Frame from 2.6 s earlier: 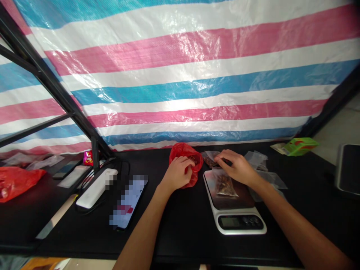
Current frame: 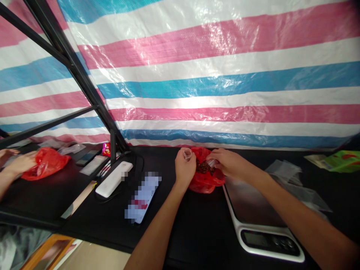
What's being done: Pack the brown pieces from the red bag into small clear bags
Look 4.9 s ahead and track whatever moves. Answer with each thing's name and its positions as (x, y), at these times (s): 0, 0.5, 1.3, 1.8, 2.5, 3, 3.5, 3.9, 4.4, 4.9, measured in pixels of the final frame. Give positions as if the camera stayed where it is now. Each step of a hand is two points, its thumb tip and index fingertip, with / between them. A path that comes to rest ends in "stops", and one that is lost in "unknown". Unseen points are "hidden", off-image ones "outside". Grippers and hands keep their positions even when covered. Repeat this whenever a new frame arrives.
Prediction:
small clear bag of brown pieces: (187, 156) (189, 159) (189, 162) (187, 162) (197, 160) (184, 154) (206, 163) (246, 184) (251, 195) (251, 195)
small clear scoop cup: (211, 162) (207, 169) (201, 171) (201, 175) (202, 157) (205, 162) hidden hidden hidden hidden
left hand: (192, 154)/(192, 155) (193, 159)/(193, 158) (191, 154)/(189, 153) (187, 153)/(186, 153) (205, 161)/(204, 159) (191, 155)/(187, 150) (218, 171)/(207, 148) (214, 167)/(214, 152) (213, 168)/(219, 163) (207, 162)/(213, 161)
right hand: (216, 162)/(205, 160) (211, 169)/(203, 169) (209, 173)/(200, 173) (211, 179)/(197, 178) (211, 158)/(197, 156) (207, 163)/(202, 157) (211, 160)/(208, 163) (242, 168)/(242, 172) (245, 160)/(242, 162) (241, 166)/(240, 168)

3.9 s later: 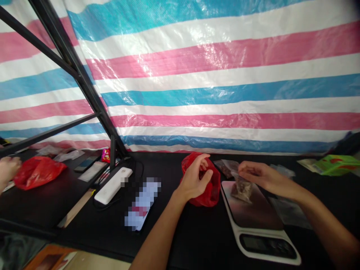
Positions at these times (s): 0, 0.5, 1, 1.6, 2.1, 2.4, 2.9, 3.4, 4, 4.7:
small clear bag of brown pieces: (242, 187) (248, 199) (248, 199) (245, 194) (218, 169) (194, 168) (192, 169) (199, 164) (232, 182) (241, 196)
left hand: (212, 171)/(212, 157) (211, 173)/(217, 167) (205, 166)/(211, 166) (215, 172)/(218, 170) (212, 176)/(217, 170) (191, 171)/(194, 169) (191, 172)/(192, 171) (203, 167)/(205, 166) (221, 178)/(222, 164) (214, 170)/(218, 171)
right hand: (238, 172)/(239, 176) (240, 164)/(238, 167) (238, 170)/(236, 173) (239, 174)/(243, 181) (235, 168)/(232, 166) (236, 165)/(231, 163) (234, 167)/(229, 166) (233, 171)/(226, 167) (238, 173)/(235, 175) (245, 176)/(243, 181)

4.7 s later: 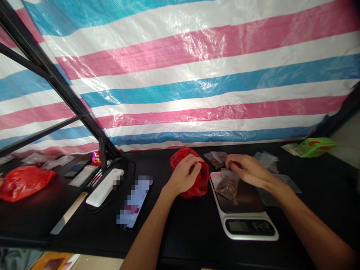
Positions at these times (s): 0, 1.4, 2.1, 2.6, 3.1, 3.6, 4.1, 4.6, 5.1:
small clear bag of brown pieces: (228, 185) (207, 164) (183, 165) (183, 156) (209, 173) (234, 191) (235, 192) (235, 192) (232, 188)
left hand: (201, 163)/(206, 164) (211, 174)/(210, 164) (181, 168)/(184, 166) (188, 160)/(188, 160) (213, 185)/(216, 170) (204, 168)/(204, 153) (201, 165)/(205, 157) (200, 164)/(204, 160) (203, 163)/(205, 162)
right hand: (232, 166)/(230, 171) (219, 165)/(217, 164) (221, 159)/(216, 160) (218, 166)/(211, 160) (218, 170)/(213, 170) (224, 168)/(229, 174) (228, 165)/(232, 172) (228, 167)/(228, 172) (224, 169)/(229, 174)

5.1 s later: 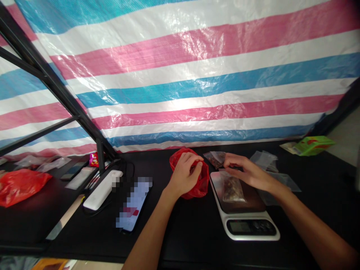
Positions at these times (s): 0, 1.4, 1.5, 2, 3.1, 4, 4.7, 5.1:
small clear bag of brown pieces: (232, 187) (213, 171) (213, 171) (214, 171) (214, 177) (229, 153) stops
small clear zip bag: hidden hidden hidden hidden hidden (254, 160) (252, 148) (215, 166)
left hand: (203, 163)/(206, 162) (209, 164)/(212, 168) (209, 164)/(212, 168) (210, 165)/(212, 169) (212, 169)/(212, 173) (187, 154)/(194, 153) (197, 161)/(201, 159) (225, 187)/(217, 155)
right hand: (224, 169)/(230, 174) (219, 162)/(218, 154) (220, 162)/(219, 155) (217, 163)/(215, 156) (214, 169)/(213, 158) (249, 163)/(240, 153) (246, 146)/(243, 142) (217, 170)/(213, 162)

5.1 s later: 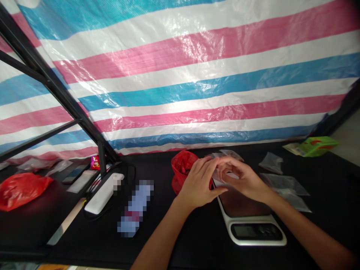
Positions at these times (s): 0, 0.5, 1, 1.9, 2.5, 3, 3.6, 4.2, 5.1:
small clear zip bag: (218, 168) (218, 171) (170, 154) (180, 160) (183, 161) (185, 162) (181, 161) (182, 160) (187, 159)
red plastic bag: (184, 170) (184, 170) (184, 170) (194, 176) (196, 177) stops
small clear scoop cup: (197, 173) (197, 173) (197, 173) (201, 164) (202, 167) (201, 168) (197, 172) (196, 154) (200, 144)
left hand: (229, 189)/(219, 157) (224, 182)/(220, 157) (174, 152)/(177, 154) (185, 165)/(182, 158) (188, 168)/(188, 158) (189, 167)/(191, 160) (189, 164)/(188, 159) (186, 160)/(186, 156) (195, 157)/(192, 157)
right hand: (220, 173)/(216, 164) (221, 171)/(218, 163) (219, 174)/(212, 168) (204, 167)/(198, 164) (205, 168)/(201, 168) (203, 172)/(200, 168) (201, 178)/(195, 176) (197, 161)/(193, 156) (203, 149)/(195, 140)

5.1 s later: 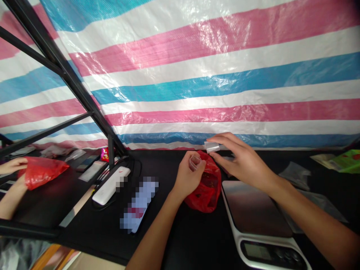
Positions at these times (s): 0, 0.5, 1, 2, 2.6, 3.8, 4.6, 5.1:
small clear zip bag: (194, 161) (199, 195) (171, 193) (160, 188) (185, 171) (179, 172) (176, 169) (177, 169)
red plastic bag: (203, 184) (204, 178) (196, 176) (192, 178) (200, 177) stops
small clear scoop cup: (212, 147) (209, 159) (213, 153) (199, 172) (205, 173) (199, 175) (203, 173) (200, 160)
left hand: (204, 160)/(200, 160) (202, 192)/(194, 189) (179, 186)/(175, 189) (165, 183)/(162, 184) (192, 175)/(183, 170) (187, 173)/(183, 172) (183, 167)/(177, 161) (180, 166)/(179, 162)
right hand: (214, 152)/(206, 142) (209, 165)/(202, 157) (212, 158)/(205, 151) (202, 173)/(193, 174) (209, 175)/(204, 175) (204, 181)/(201, 177) (203, 175)/(199, 169) (204, 164)/(197, 159)

